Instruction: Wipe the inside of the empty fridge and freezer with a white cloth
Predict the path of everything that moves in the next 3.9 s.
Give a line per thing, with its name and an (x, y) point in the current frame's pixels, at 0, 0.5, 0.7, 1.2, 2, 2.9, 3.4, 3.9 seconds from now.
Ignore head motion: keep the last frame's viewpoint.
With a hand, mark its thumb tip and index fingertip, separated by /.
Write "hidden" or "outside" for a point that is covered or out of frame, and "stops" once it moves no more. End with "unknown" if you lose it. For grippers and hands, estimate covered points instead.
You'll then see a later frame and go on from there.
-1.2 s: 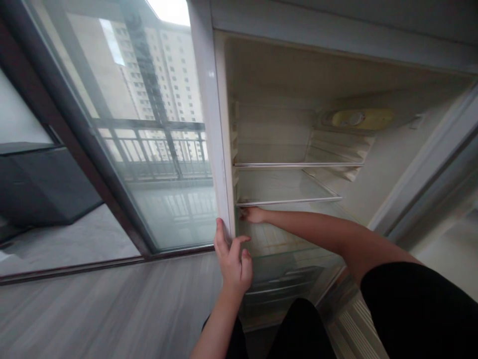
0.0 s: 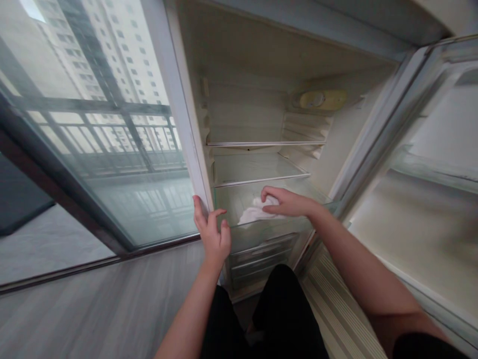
white cloth: (258, 210) (259, 229) (259, 236) (307, 217) (274, 228) (263, 247) (270, 237) hidden
clear greenish crisper drawer: (265, 211) (265, 211) (265, 211) (265, 202) (263, 180) stops
left hand: (224, 221)/(226, 212) (240, 249)/(227, 228) (252, 253)/(250, 230) (256, 237)/(261, 217) (265, 237)/(268, 219) (259, 253)/(264, 248) (293, 307)/(299, 264) (222, 225)/(196, 213)

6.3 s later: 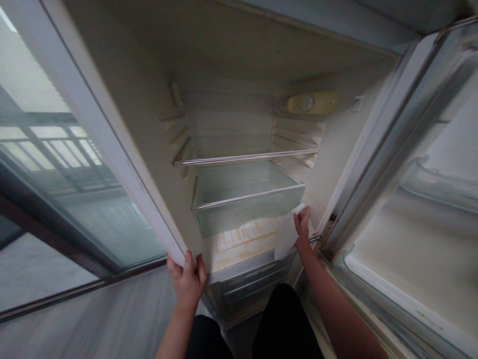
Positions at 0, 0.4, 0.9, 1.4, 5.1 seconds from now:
white cloth: (288, 233) (272, 245) (226, 252) (287, 232) (382, 178)
left hand: (201, 258)/(189, 251) (200, 259)/(188, 250) (200, 260)/(186, 250) (200, 259)/(185, 251) (395, 316)/(383, 297)
right hand: (293, 216)/(300, 207) (271, 248)/(268, 230) (208, 275)/(210, 256) (277, 232)/(280, 223) (380, 184)/(395, 169)

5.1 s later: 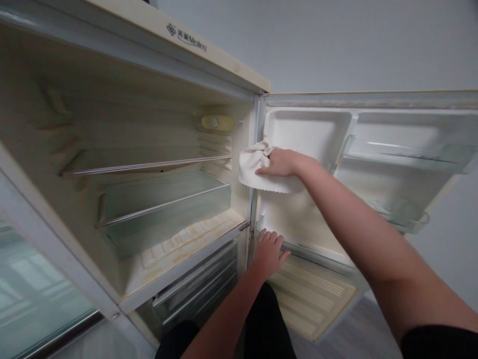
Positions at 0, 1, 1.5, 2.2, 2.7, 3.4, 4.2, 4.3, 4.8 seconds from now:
white cloth: (260, 170) (267, 173) (280, 179) (259, 167) (290, 134) (276, 149) (259, 166) (258, 166) (263, 168)
right hand: (256, 172)/(267, 164) (264, 177)/(273, 167) (287, 178)/(300, 173) (254, 156)/(261, 163) (278, 150)/(276, 142) unknown

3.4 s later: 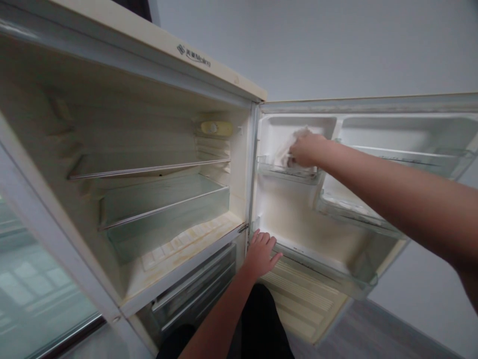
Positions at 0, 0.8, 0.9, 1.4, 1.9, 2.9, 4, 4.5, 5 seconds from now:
white cloth: (272, 152) (257, 168) (256, 167) (261, 170) (294, 179) (260, 255) (250, 294) (300, 220) (364, 124)
left hand: (281, 255)/(275, 247) (285, 252)/(279, 244) (284, 252)/(278, 244) (284, 253)/(278, 245) (285, 252)/(279, 245) (272, 281)/(261, 249) (280, 289)/(290, 263) (311, 297)/(322, 280) (288, 256)/(284, 251)

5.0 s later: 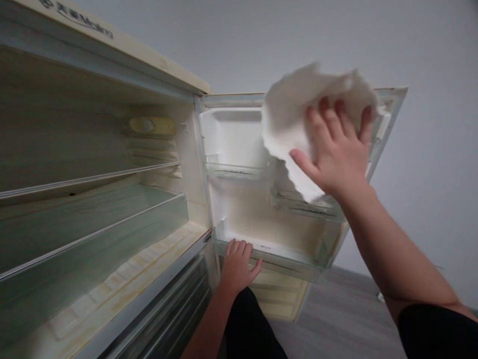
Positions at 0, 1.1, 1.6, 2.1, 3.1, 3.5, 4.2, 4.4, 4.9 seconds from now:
white cloth: (306, 120) (316, 162) (301, 152) (316, 144) (312, 153) (297, 148) (288, 146) (287, 133) (296, 135)
right hand: (296, 154)/(305, 121) (307, 150)/(319, 152) (291, 130)/(298, 149) (307, 136)/(296, 132) (292, 146)/(300, 143) (285, 154)/(297, 149) (274, 157)/(292, 149) (276, 148)/(292, 146) (286, 145)/(288, 140)

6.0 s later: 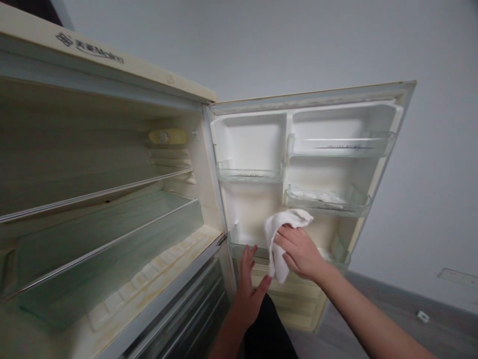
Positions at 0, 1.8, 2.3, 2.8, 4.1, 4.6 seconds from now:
white cloth: (282, 237) (248, 296) (287, 237) (320, 186) hidden (303, 215)
left hand: (265, 274)/(248, 248) (296, 317)/(304, 312) (263, 281)/(256, 252) (269, 252)/(260, 251) (271, 259)/(260, 252) (270, 258)/(260, 252)

